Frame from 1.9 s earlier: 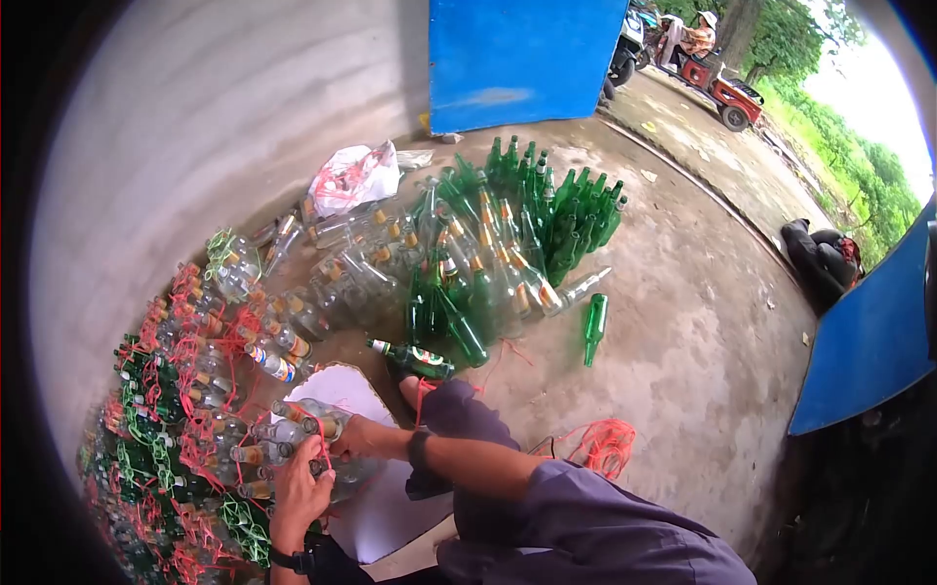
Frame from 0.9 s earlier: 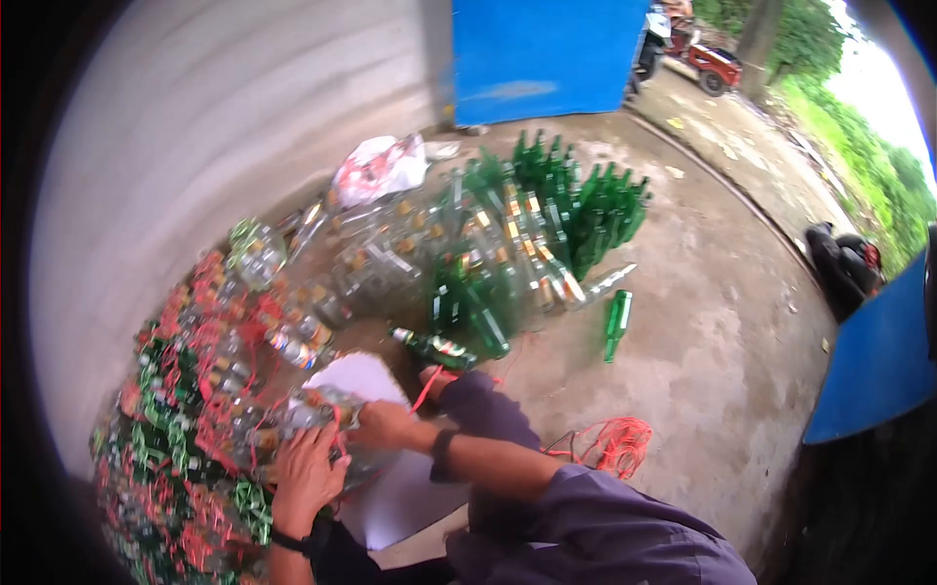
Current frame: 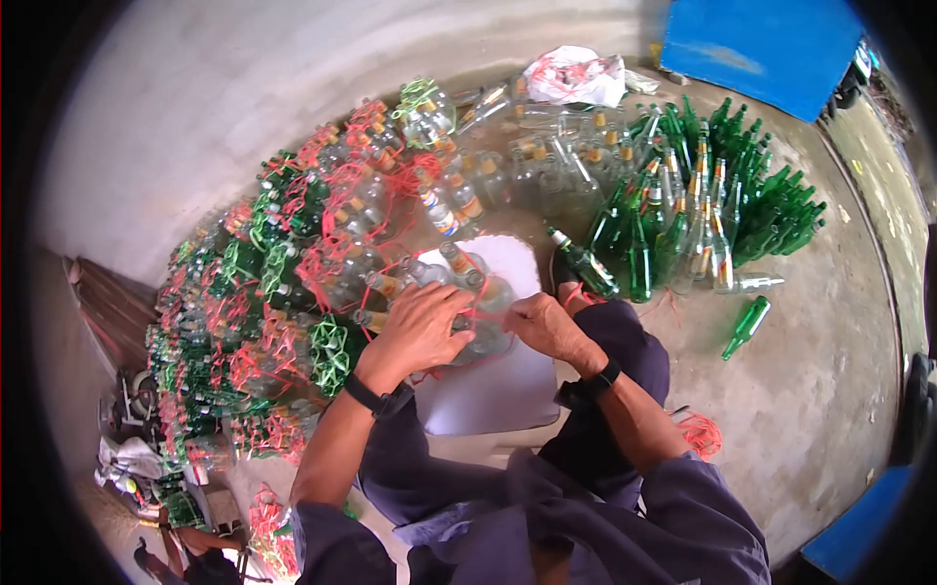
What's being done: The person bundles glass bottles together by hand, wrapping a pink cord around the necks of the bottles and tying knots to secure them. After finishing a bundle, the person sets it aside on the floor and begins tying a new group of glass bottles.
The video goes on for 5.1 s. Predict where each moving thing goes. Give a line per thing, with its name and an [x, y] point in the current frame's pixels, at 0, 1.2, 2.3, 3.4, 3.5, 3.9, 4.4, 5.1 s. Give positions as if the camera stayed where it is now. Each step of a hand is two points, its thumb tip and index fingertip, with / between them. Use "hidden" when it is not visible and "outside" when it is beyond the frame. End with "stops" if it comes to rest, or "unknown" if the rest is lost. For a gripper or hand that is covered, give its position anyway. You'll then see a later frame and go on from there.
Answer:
bundle of clear glass bottles: [447, 304] [444, 314] [445, 315] [434, 322] [433, 320] [430, 321] [430, 325] [424, 316]
pink cord: [490, 307] [452, 302] [465, 306] [490, 323] [490, 323] [496, 331] [502, 324] [468, 260]
left hand: [469, 338]/[468, 299] [419, 282]/[427, 275] [432, 288]/[439, 276] [472, 332]/[452, 295] stops
right hand: [502, 319]/[508, 329] [478, 308]/[484, 311] [498, 323]/[505, 330] [509, 331]/[521, 337] [510, 332]/[522, 337] [512, 336]/[524, 344] [520, 334]/[533, 343] [476, 260]/[484, 258]

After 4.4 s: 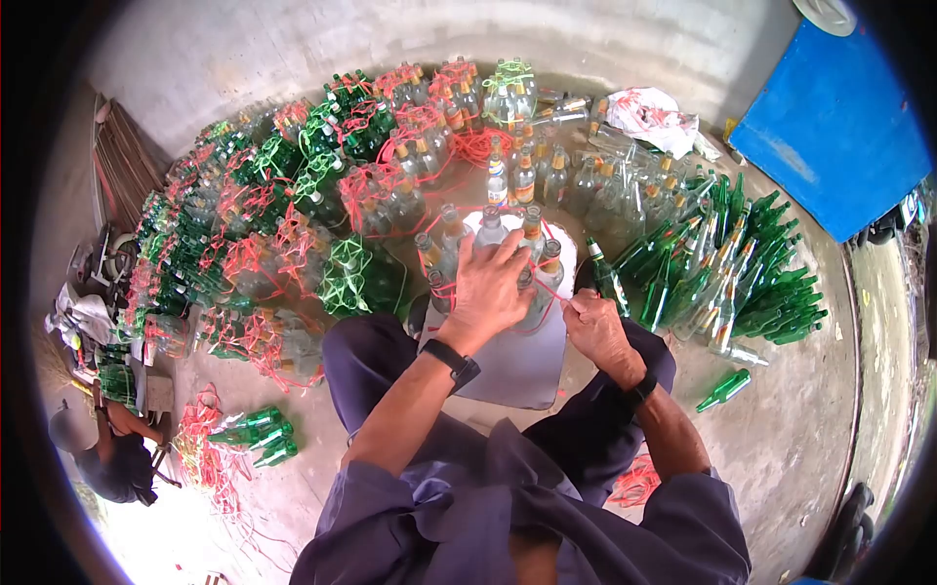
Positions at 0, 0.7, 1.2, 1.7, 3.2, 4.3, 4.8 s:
pink cord: [553, 294] [547, 226] [542, 254] [544, 251] [527, 245] [560, 247] [561, 297]
left hand: [529, 290]/[524, 253] [529, 287]/[523, 253] [540, 271]/[533, 246] [539, 260]/[529, 254] [490, 238]/[495, 236] [530, 281]/[528, 237] [506, 306]/[529, 262]
right hand: [566, 308]/[575, 320] [555, 228]/[561, 230] [550, 238]/[542, 237] [531, 245]/[532, 248] [550, 240]/[553, 247] [570, 246]/[584, 258] [569, 304]/[577, 316]

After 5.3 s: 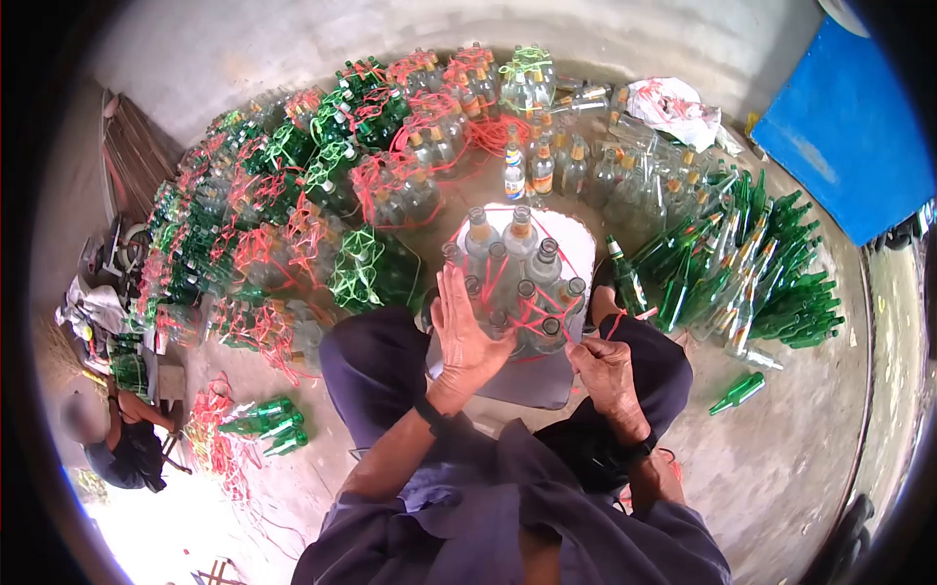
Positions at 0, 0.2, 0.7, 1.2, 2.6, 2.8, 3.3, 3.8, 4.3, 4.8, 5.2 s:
pink cord: [564, 329] [562, 334] [547, 342] [528, 340] [539, 356] [556, 345] [563, 289] [560, 291] [548, 293] [543, 290] [532, 286]
left hand: [506, 328]/[461, 265] [519, 333]/[458, 283] [500, 319]/[470, 243] [488, 305]/[454, 240] [524, 277]/[528, 239] [523, 276]/[525, 242] [519, 276]/[524, 238] [539, 297]/[549, 256] [538, 294]/[554, 247] [523, 293]/[532, 267] [500, 284]/[504, 273]
right hand: [569, 345]/[574, 371] [568, 348]/[571, 373] [555, 356]/[562, 380] [536, 352]/[542, 375] [544, 368]/[549, 390] [561, 355]/[576, 366] [566, 288]/[582, 296] [565, 300]/[562, 303] [546, 291]/[550, 299] [551, 296]/[550, 301] [548, 293]/[542, 297]

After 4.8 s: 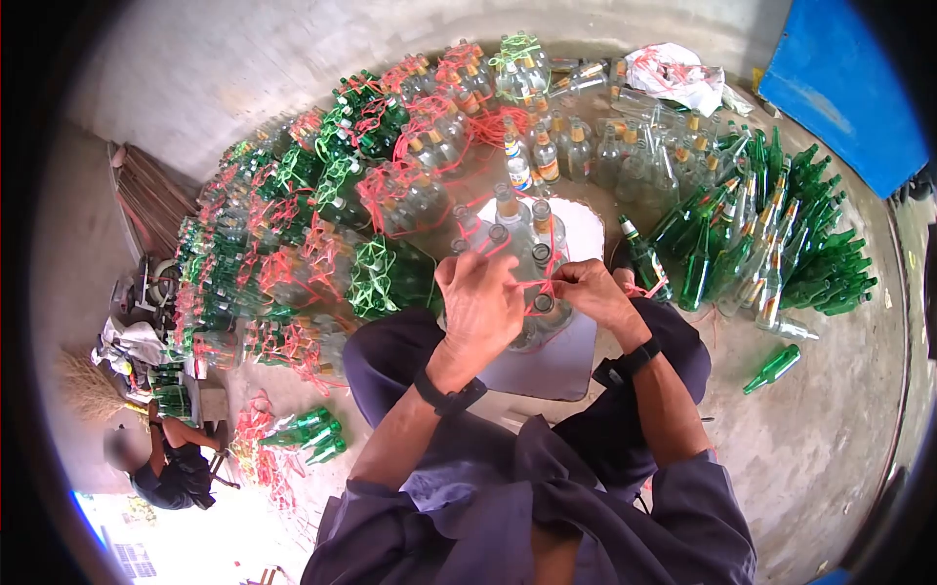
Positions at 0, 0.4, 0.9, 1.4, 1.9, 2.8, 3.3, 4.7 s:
pink cord: [536, 284] [526, 280] [529, 283] [539, 289] [561, 282] [565, 290] [548, 267] [551, 245]
left hand: [513, 289]/[515, 263] [491, 283]/[493, 272] [486, 271]/[491, 264] [484, 279]/[500, 271] [566, 321]/[564, 291] [557, 314]/[555, 283] [555, 313]/[540, 283] [541, 263]/[531, 267]
right hand: [548, 288]/[549, 294] [545, 285]/[540, 290] [544, 284]/[540, 289] [559, 289]/[563, 296] [565, 294]/[569, 298] [575, 294]/[587, 299] [565, 258]/[566, 252] [552, 245]/[556, 251]

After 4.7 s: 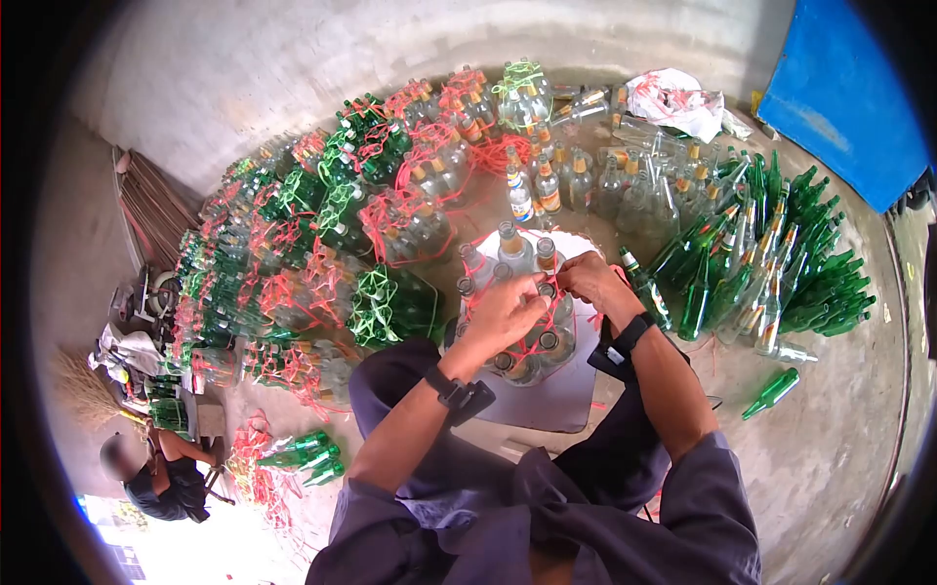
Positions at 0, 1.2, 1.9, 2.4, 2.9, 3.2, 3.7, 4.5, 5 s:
pink cord: [553, 284] [528, 280] [534, 282] [559, 296] [564, 294] [567, 298] [575, 307] [538, 232] [551, 235]
left hand: [544, 303]/[533, 306] [489, 273]/[484, 266] [488, 267]/[494, 264] [562, 326]/[544, 278] [574, 342]/[561, 267] [561, 340]/[557, 268] [558, 338]/[556, 267] [559, 337]/[540, 279] [560, 340]/[541, 282]
right hand: [554, 283]/[558, 289] [554, 277]/[557, 288] [557, 281]/[561, 290] [566, 292]/[574, 307] [572, 299]/[576, 315] [574, 309]/[586, 325] [586, 316]/[597, 324] [550, 231]/[558, 231] [545, 244]/[545, 251]

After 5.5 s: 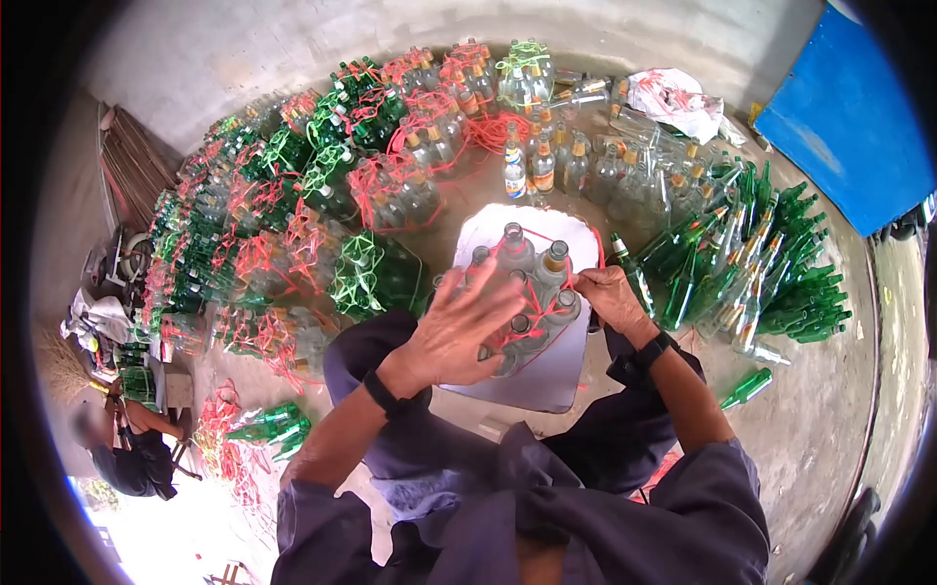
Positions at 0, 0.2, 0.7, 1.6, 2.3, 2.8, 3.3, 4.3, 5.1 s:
pink cord: [568, 279] [569, 285] [551, 315] [545, 316] [550, 309] [538, 314] [527, 313] [526, 304] [556, 320]
left hand: [495, 357]/[517, 301] [493, 362]/[477, 291] [453, 347]/[448, 267] [499, 341]/[519, 304] [515, 327]/[545, 315] [515, 319]/[536, 295] [496, 308]/[502, 294] [487, 271]/[493, 268] [550, 344]/[544, 296]
right hand: [572, 284]/[571, 292] [570, 284]/[572, 294] [555, 315]/[554, 320] [552, 313]/[560, 318] [536, 302]/[555, 314] [548, 317]/[555, 319] [552, 317]/[552, 317] [547, 310]/[542, 312] [565, 320]/[572, 337]

